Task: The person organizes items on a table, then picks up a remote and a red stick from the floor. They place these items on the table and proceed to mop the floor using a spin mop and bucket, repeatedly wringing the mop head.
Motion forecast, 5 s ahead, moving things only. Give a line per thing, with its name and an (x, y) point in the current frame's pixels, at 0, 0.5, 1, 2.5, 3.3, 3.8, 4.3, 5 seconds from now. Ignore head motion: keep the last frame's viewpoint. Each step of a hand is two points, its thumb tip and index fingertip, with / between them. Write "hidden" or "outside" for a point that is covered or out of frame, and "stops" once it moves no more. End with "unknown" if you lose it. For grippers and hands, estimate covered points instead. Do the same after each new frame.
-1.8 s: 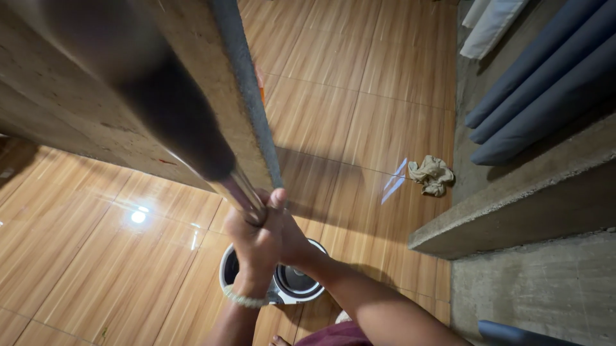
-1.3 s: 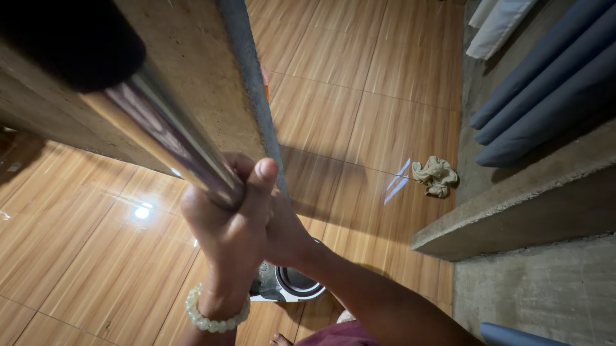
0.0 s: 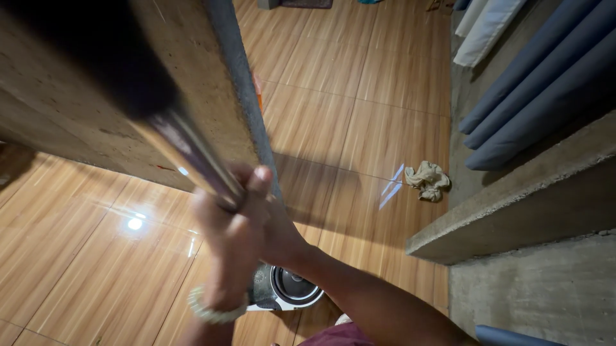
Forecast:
spin mop with steel handle: (207, 173) (256, 225) (246, 200) (284, 186) (249, 207) (221, 199) (164, 186) (200, 180)
left hand: (263, 180)/(260, 193) (284, 217)/(280, 219) (280, 201)/(280, 209) (298, 183)/(292, 183) (274, 201)/(268, 210) (253, 196)/(249, 204) (222, 190)/(217, 195) (251, 185)/(247, 193)
right hand: (231, 224)/(229, 209) (252, 238)/(252, 222) (242, 221)/(241, 196) (307, 174)/(293, 166) (253, 190)/(240, 176) (225, 237)/(228, 216) (206, 244)/(205, 230) (219, 235)/(220, 208)

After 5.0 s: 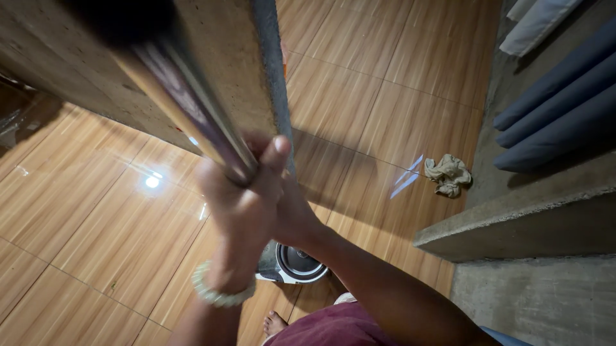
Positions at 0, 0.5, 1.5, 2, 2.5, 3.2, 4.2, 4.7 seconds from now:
spin mop with steel handle: (219, 142) (266, 196) (243, 169) (270, 208) (244, 169) (231, 161) (273, 209) (189, 165)
left hand: (278, 151)/(273, 159) (293, 190)/(290, 194) (285, 172)/(284, 180) (298, 197)/(290, 201) (294, 171)/(291, 174) (290, 170)/(279, 168) (305, 209)/(301, 213) (274, 172)/(266, 171)
right hand: (238, 203)/(238, 175) (259, 211)/(259, 190) (244, 205)/(245, 176) (262, 219)/(264, 199) (245, 209)/(248, 178) (240, 212)/(247, 174) (264, 231)/(266, 207) (226, 223)/(225, 169)

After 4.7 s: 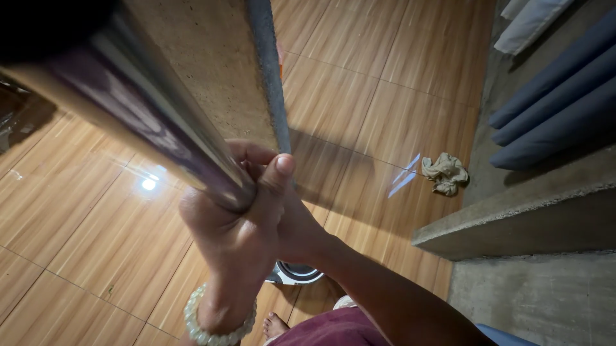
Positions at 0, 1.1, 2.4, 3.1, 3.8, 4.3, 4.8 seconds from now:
spin mop with steel handle: (197, 163) (258, 210) (210, 173) (166, 175) (226, 162) (272, 187) (213, 150)
left hand: (281, 171)/(274, 170) (285, 203)/(283, 206) (274, 170)/(265, 170) (267, 178)/(250, 172) (286, 168)/(279, 170) (301, 186)/(298, 187) (289, 157)/(277, 151)
right hand: (233, 222)/(231, 168) (250, 229)/(251, 215) (228, 225)/(218, 199) (210, 243)/(206, 206) (243, 222)/(244, 170) (261, 209)/(262, 199) (239, 216)/(235, 177)

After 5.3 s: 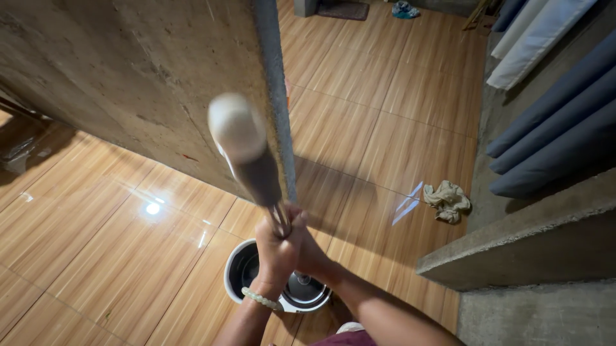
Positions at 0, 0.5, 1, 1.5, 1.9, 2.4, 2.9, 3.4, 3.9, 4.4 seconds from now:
spin mop with steel handle: (277, 216) (274, 208) (257, 189) (274, 235) (236, 169) (278, 216) (244, 177) (262, 207) (273, 219) (255, 191)
left hand: (304, 215)/(303, 215) (303, 206)/(299, 206) (303, 196)/(295, 194) (300, 226)/(297, 228) (295, 184)/(283, 182) (301, 216)/(297, 218) (292, 179)/(284, 179) (297, 208)/(296, 207) (305, 221)/(304, 220) (297, 216)/(291, 196)
right hand: (267, 236)/(268, 217) (264, 239)/(266, 218) (257, 240)/(259, 202) (267, 247)/(268, 227) (245, 238)/(246, 192) (264, 232)/(267, 216) (248, 224)/(249, 198) (255, 239)/(259, 203) (264, 238)/(267, 224) (259, 247)/(253, 237)

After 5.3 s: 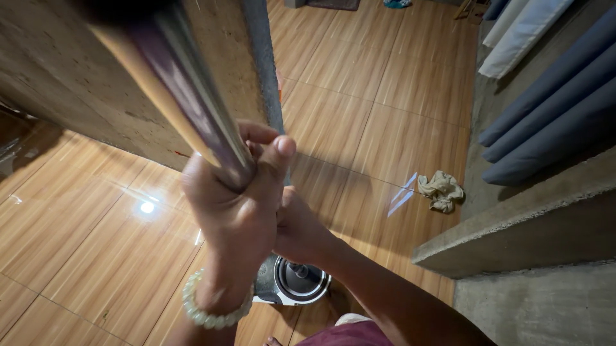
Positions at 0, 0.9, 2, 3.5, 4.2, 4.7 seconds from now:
spin mop with steel handle: (214, 142) (207, 165) (244, 179) (174, 215) (167, 208) (267, 238)
left hand: (282, 158)/(274, 160) (282, 176)/(272, 174) (286, 183)/(281, 186) (256, 200)/(246, 195) (252, 212)/(239, 203) (298, 232)/(295, 233)
right hand: (249, 232)/(251, 228) (239, 241)/(238, 229) (252, 229)/(249, 217) (233, 272)/(229, 266) (239, 270)/(231, 264) (269, 259)/(266, 248)

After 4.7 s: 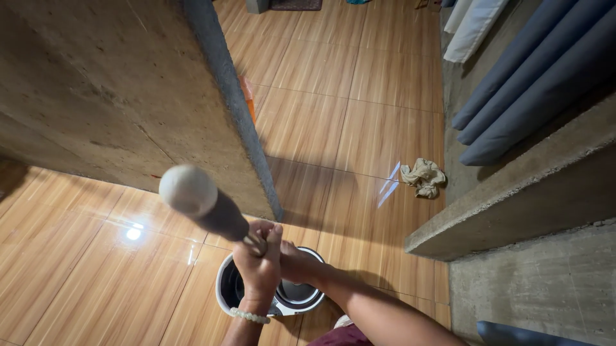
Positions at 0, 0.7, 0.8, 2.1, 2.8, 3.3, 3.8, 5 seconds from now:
spin mop with steel handle: (248, 238) (236, 248) (249, 248) (208, 205) (180, 202) (252, 237) (225, 223) (264, 233)
left hand: (277, 229)/(273, 230) (268, 230)/(262, 234) (278, 237)/(273, 238) (261, 197)/(253, 191) (252, 205)/(238, 193) (279, 227)/(274, 225) (261, 210)/(257, 212) (286, 221)/(281, 220)
right hand: (254, 260)/(249, 249) (242, 269)/(238, 234) (250, 268)/(247, 239) (227, 251)/(223, 204) (221, 257)/(213, 222) (254, 270)/(247, 241) (233, 262)/(230, 229) (261, 264)/(258, 238)

